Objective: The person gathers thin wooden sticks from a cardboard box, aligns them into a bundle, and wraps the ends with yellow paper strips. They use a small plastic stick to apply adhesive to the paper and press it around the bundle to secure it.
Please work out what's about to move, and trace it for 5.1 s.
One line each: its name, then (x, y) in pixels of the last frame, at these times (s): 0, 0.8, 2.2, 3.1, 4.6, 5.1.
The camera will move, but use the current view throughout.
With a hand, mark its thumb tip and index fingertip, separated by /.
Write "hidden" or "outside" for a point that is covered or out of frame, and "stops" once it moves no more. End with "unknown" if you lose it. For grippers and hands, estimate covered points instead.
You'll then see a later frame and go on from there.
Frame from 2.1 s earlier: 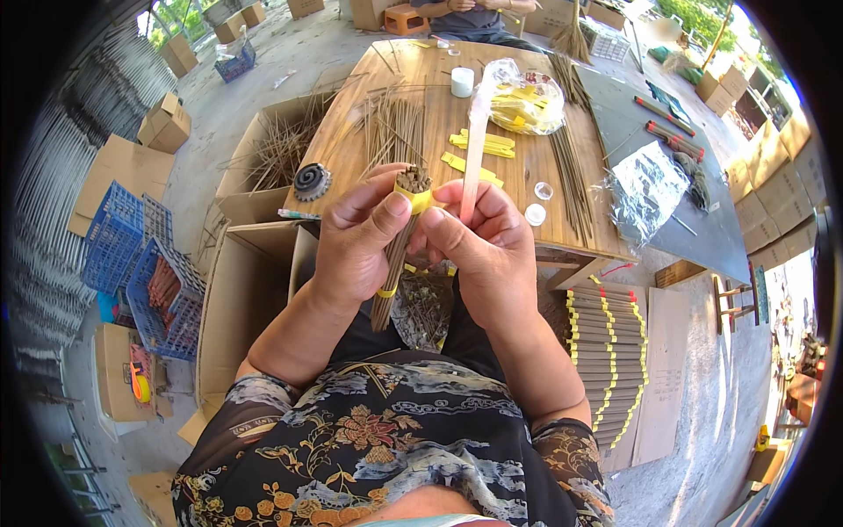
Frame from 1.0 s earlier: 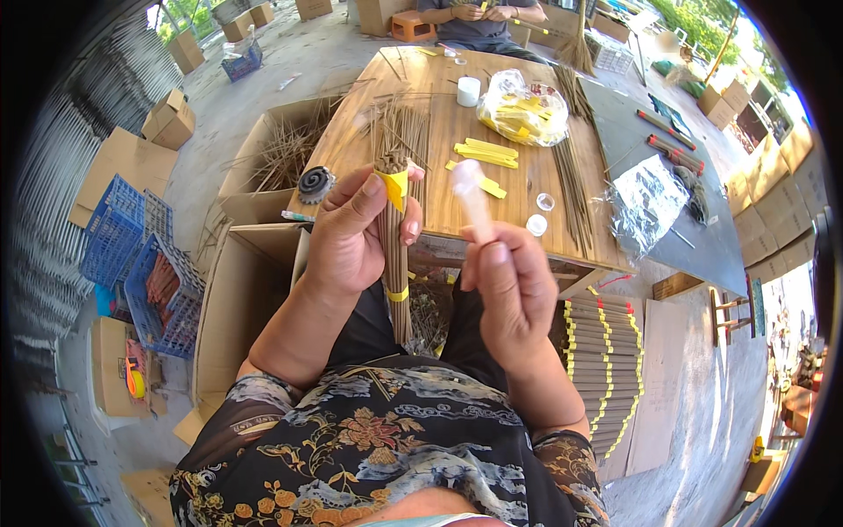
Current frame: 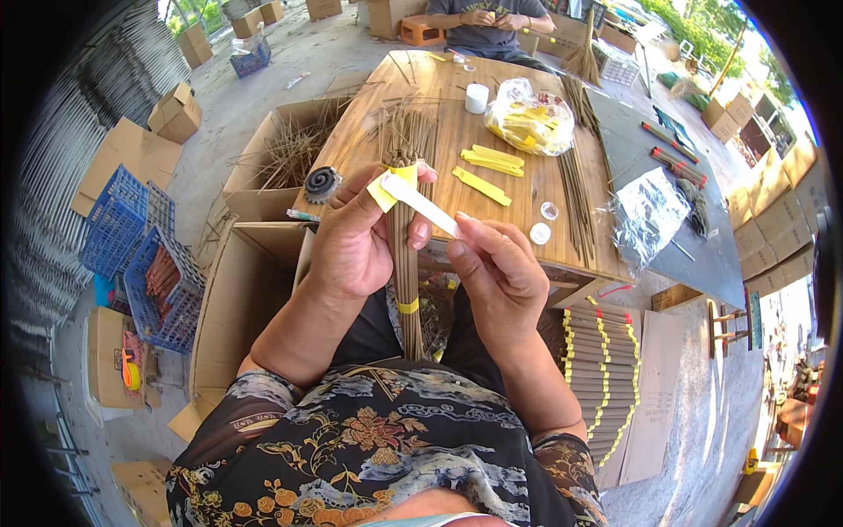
bundle of thin wooden sticks with yellow bands: (404, 263) (410, 264) (424, 256) (441, 272) (409, 244) (409, 270)
flat glue applicator stick: (424, 207) (446, 207) (531, 192) (562, 211) (540, 229) (539, 238)
left hand: (371, 178)/(406, 167) (382, 177)/(424, 173) (431, 201)/(445, 179) (434, 209)/(482, 215) (411, 185)/(429, 185) (421, 204)/(434, 210)
right hand: (454, 252)/(461, 219) (468, 255)/(477, 219) (456, 246)/(494, 192) (479, 235)/(489, 210) (518, 253)/(538, 226) (389, 284)/(398, 262)

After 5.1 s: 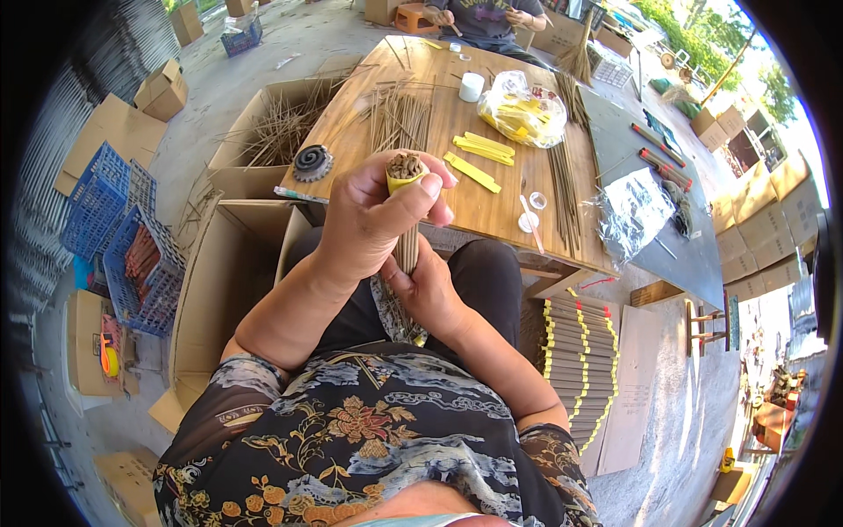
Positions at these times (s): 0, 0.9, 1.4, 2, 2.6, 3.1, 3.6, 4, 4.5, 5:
bundle of thin wooden sticks with yellow bands: (407, 246) (507, 164) (498, 133) (446, 162) (355, 201) (357, 243) (360, 257) (353, 244) (362, 246) (368, 238)
left hand: (429, 178)/(440, 185) (450, 137)/(434, 86) (375, 179)/(384, 169) (383, 181)/(394, 146) (319, 133)/(320, 134) (302, 119)/(314, 153) (292, 104)/(307, 147) (272, 98)/(290, 140) (302, 103)/(320, 149) (320, 107)/(328, 142)
right hand: (383, 262)/(392, 240) (478, 147)/(482, 150) (486, 97)/(493, 108) (562, 136)/(543, 142) (371, 221)/(389, 191) (346, 264)/(371, 273) (342, 278)/(357, 271) (354, 304)/(353, 272) (344, 269)/(359, 265) (353, 250)/(376, 257)

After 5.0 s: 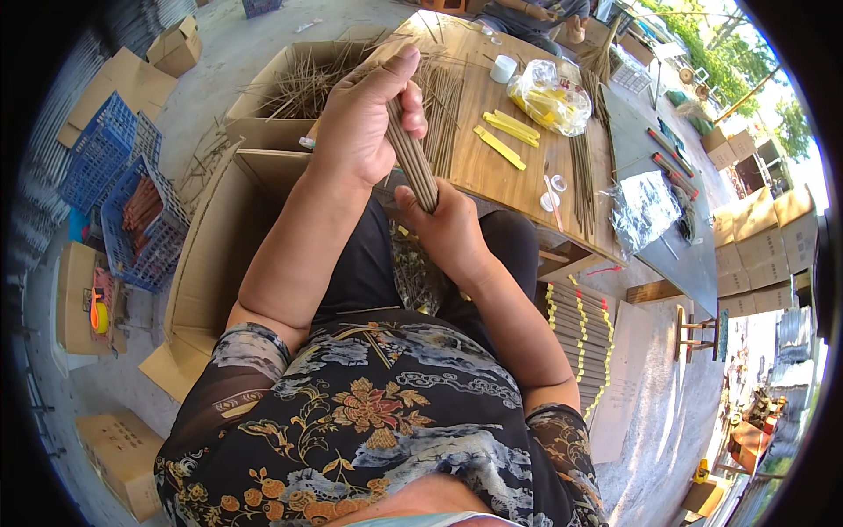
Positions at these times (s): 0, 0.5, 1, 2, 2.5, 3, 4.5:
bundle of thin wooden sticks with yellow bands: (421, 184) (421, 189) (423, 190) (428, 187) (431, 185) (431, 188) (439, 174)
left hand: (404, 48)/(404, 83) (403, 44)/(400, 73) (398, 45)/(443, 62) (430, 69)/(448, 74) (433, 68)/(443, 65) (440, 75)/(461, 79) (470, 73)/(454, 60)
right hand: (396, 197)/(415, 209) (397, 203)/(413, 212) (386, 208)/(398, 210) (393, 199)/(408, 205) (395, 191)/(411, 200) (402, 193)/(409, 200) (412, 183)/(414, 180)

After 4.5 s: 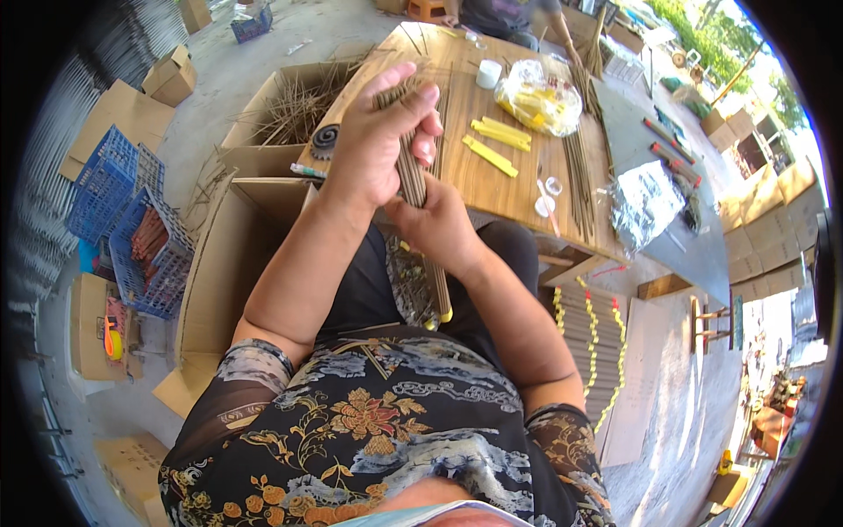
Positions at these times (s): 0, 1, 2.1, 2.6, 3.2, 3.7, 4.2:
bundle of thin wooden sticks with yellow bands: (415, 195) (425, 175) (442, 249) (367, 313) (376, 270) (338, 202) (388, 144)
left hand: (428, 90)/(419, 76) (476, 143)/(467, 151) (466, 263)/(472, 231) (435, 249)/(440, 271) (418, 220)/(427, 247) (382, 122)/(388, 140) (387, 49)/(401, 62)
right hand: (391, 206)/(394, 202) (401, 219)/(404, 203) (454, 221)/(468, 222) (441, 220)/(434, 231) (430, 233)/(422, 218) (486, 159)/(498, 150) (372, 155)/(371, 153)

